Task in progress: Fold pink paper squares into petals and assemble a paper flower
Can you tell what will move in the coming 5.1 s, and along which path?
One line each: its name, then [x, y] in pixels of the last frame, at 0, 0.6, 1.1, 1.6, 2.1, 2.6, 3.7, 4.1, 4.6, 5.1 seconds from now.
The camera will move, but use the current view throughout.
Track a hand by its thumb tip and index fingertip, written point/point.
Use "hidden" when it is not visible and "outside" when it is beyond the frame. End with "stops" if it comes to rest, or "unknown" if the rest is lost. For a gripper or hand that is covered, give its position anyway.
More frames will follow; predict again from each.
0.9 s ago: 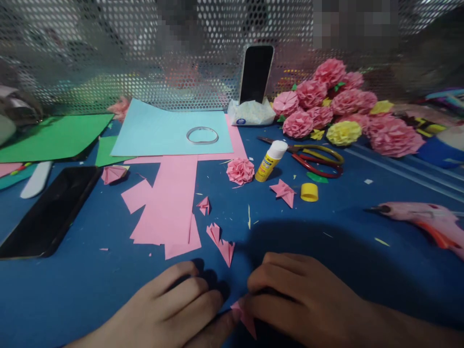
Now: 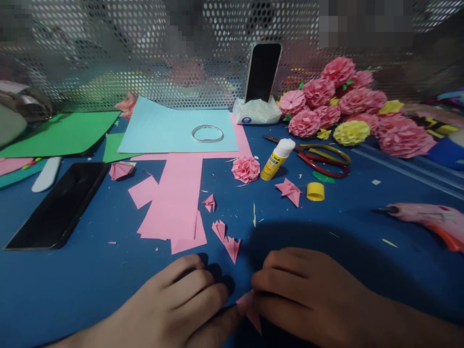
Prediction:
pink folded paper petal: [251, 309] [252, 309] [252, 309] [250, 294] [246, 286] [243, 280] [244, 282] [244, 286] stops
left hand: [228, 314]/[244, 309] [226, 314]/[240, 304] [226, 320]/[242, 309] [221, 339]/[248, 310] [225, 319]/[251, 301] [223, 312]/[250, 305] [226, 319]/[246, 302] [229, 324]/[239, 313] [225, 331]/[241, 316] [222, 325]/[244, 303]
right hand: [261, 305]/[262, 310] [266, 307]/[269, 312] [275, 322]/[263, 315] [262, 309]/[265, 310] [246, 281]/[252, 281] [244, 273]/[252, 278] [247, 274]/[255, 282] [248, 273]/[254, 280] [248, 274]/[253, 281] [248, 289]/[252, 290]

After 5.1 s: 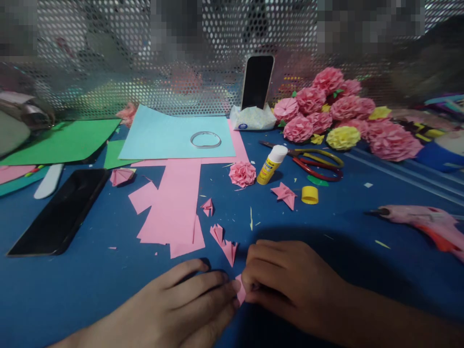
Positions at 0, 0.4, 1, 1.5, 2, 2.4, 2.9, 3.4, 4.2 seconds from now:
left hand: [219, 327]/[241, 306] [221, 320]/[245, 304] [224, 323]/[246, 303] [221, 328]/[246, 306] [224, 324]/[242, 303] [217, 326]/[242, 302] [219, 332]/[242, 305] [217, 333]/[243, 306] [224, 337]/[250, 308]
right hand: [244, 291]/[249, 292] [247, 284]/[250, 290] [247, 283]/[251, 291] [247, 283]/[252, 291] [246, 285]/[251, 291] [247, 282]/[253, 291] stops

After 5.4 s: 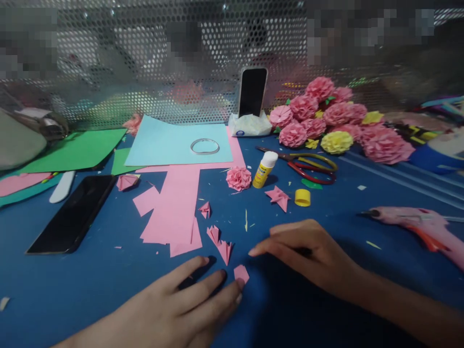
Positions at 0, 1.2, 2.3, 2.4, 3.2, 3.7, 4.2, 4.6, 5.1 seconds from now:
pink folded paper petal: [241, 276] [245, 262] stops
long pink paper strip: [175, 203] [178, 194] [179, 188] [179, 186] [184, 193] [154, 172] [150, 126] [181, 157] [181, 160]
left hand: [224, 331]/[242, 299] [150, 222]/[205, 207] [155, 192]/[146, 202] [156, 193]/[145, 203] [171, 215]/[174, 170] [133, 173]/[151, 169] [129, 117]/[138, 114] [172, 165]/[175, 154] [179, 208]/[181, 198]
right hand: [263, 246]/[251, 257] [263, 243]/[260, 264] [260, 246]/[260, 267] [260, 247]/[260, 267] [260, 248]/[260, 268] [260, 249]/[259, 267] [260, 248]/[259, 268] [261, 251]/[260, 271] [273, 316]/[246, 310]

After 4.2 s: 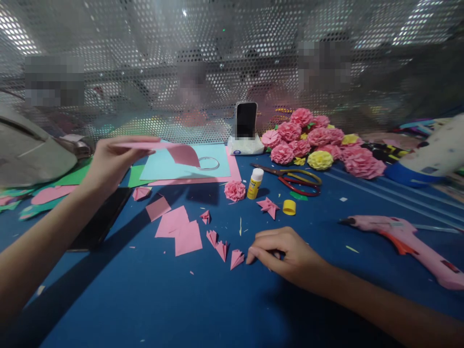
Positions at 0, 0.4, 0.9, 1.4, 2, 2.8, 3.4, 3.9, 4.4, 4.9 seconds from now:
pink folded paper petal: [237, 259] [237, 259] [237, 259] [240, 227] stops
pink folded paper petal: [223, 250] [223, 250] [223, 250] [225, 224] stops
long pink paper strip: [165, 150] [186, 172] stops
pink paper square: [175, 220] [175, 220] [176, 221] [176, 221] [217, 279] [229, 283] [227, 278] [225, 279] [225, 279] [220, 282]
left hand: [152, 145]/[157, 142] [179, 179]/[181, 170] [183, 215]/[185, 207] [179, 216]/[180, 208] [214, 268]/[205, 262] [218, 281]/[221, 274] [219, 279]/[226, 286] [214, 283]/[225, 292] [218, 284]/[221, 293] [216, 281]/[216, 295]
right hand: [249, 247]/[249, 265] [250, 249]/[250, 267] [255, 295]/[235, 292] [240, 310]/[219, 256] [246, 281]/[233, 280] [243, 283]/[234, 276] [245, 281]/[228, 285] [249, 281]/[230, 289] [249, 278]/[229, 288] [226, 296]/[214, 282]

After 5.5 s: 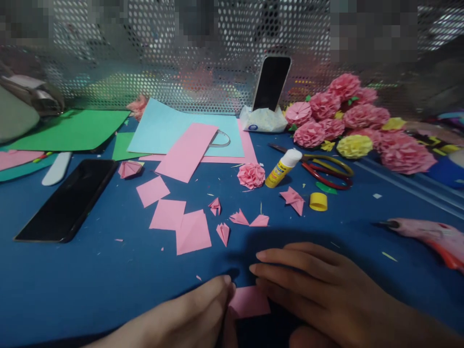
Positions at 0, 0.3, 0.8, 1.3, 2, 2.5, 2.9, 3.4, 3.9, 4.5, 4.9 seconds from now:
pink paper square: [248, 302] [251, 306] [250, 311] [249, 292] [247, 293] [257, 301] [254, 303] [258, 303] [255, 299] stops
left hand: [213, 333]/[227, 313] [225, 325]/[248, 319] [245, 295]/[246, 297] [242, 270]/[244, 279] [235, 278]/[247, 271] [247, 298]/[249, 295] [248, 309]/[251, 305] [241, 316]/[250, 307] [240, 301]/[246, 299] [241, 304]/[244, 297] [237, 311]/[246, 302]
right hand: outside/[263, 288] outside/[265, 295] [263, 306]/[261, 299] [262, 298]/[280, 303] [259, 282]/[259, 281] [269, 288]/[261, 300] [267, 326]/[257, 306] [263, 321]/[249, 299] [264, 313]/[253, 300] [262, 308]/[253, 299] [263, 295]/[250, 288]

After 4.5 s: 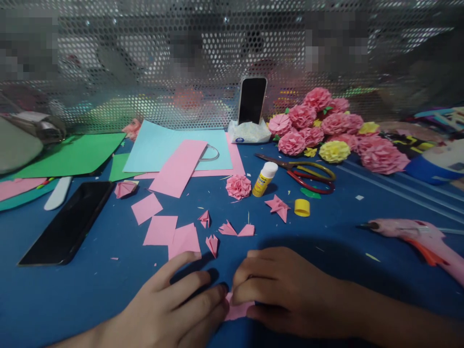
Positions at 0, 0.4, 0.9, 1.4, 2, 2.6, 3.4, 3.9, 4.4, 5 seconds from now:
pink paper square: [237, 306] [237, 306] [238, 306] [239, 306] [237, 304] [240, 304] [237, 303] [238, 305] [237, 311] [240, 319]
left hand: [222, 310]/[228, 305] [217, 318]/[229, 310] [221, 322]/[233, 310] [222, 320]/[232, 310] [211, 331]/[228, 319] [217, 340]/[234, 317] [214, 329]/[229, 316] [233, 325]/[230, 303] [228, 295]/[233, 298] outside/[235, 338]
right hand: [245, 314]/[237, 307] [244, 301]/[235, 296] [244, 296]/[236, 295] [244, 292]/[237, 294] [251, 303]/[257, 309] [257, 292]/[253, 299] [262, 306]/[263, 318] [237, 324]/[246, 290] [256, 306]/[249, 307] [255, 323]/[270, 321]

